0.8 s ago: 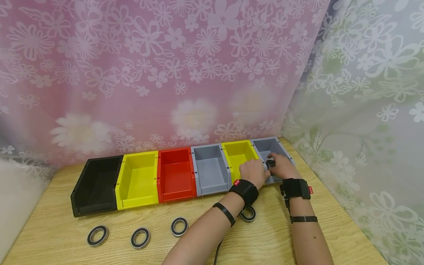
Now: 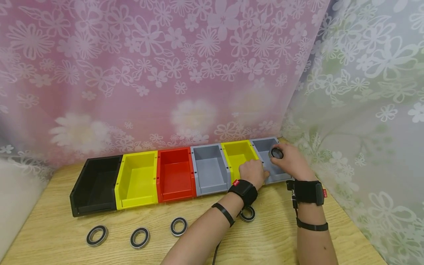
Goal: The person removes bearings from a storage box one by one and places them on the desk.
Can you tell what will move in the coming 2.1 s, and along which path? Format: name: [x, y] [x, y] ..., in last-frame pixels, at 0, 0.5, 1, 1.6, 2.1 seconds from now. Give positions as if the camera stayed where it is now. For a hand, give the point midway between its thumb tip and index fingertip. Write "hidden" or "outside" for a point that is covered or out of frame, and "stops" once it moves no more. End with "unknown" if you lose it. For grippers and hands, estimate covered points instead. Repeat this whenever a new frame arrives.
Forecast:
black and silver ring bearing: [277, 153] [277, 155] [279, 160] [276, 195] [272, 207]
right hand: [274, 153] [274, 156] [274, 161] [274, 196] [274, 209]

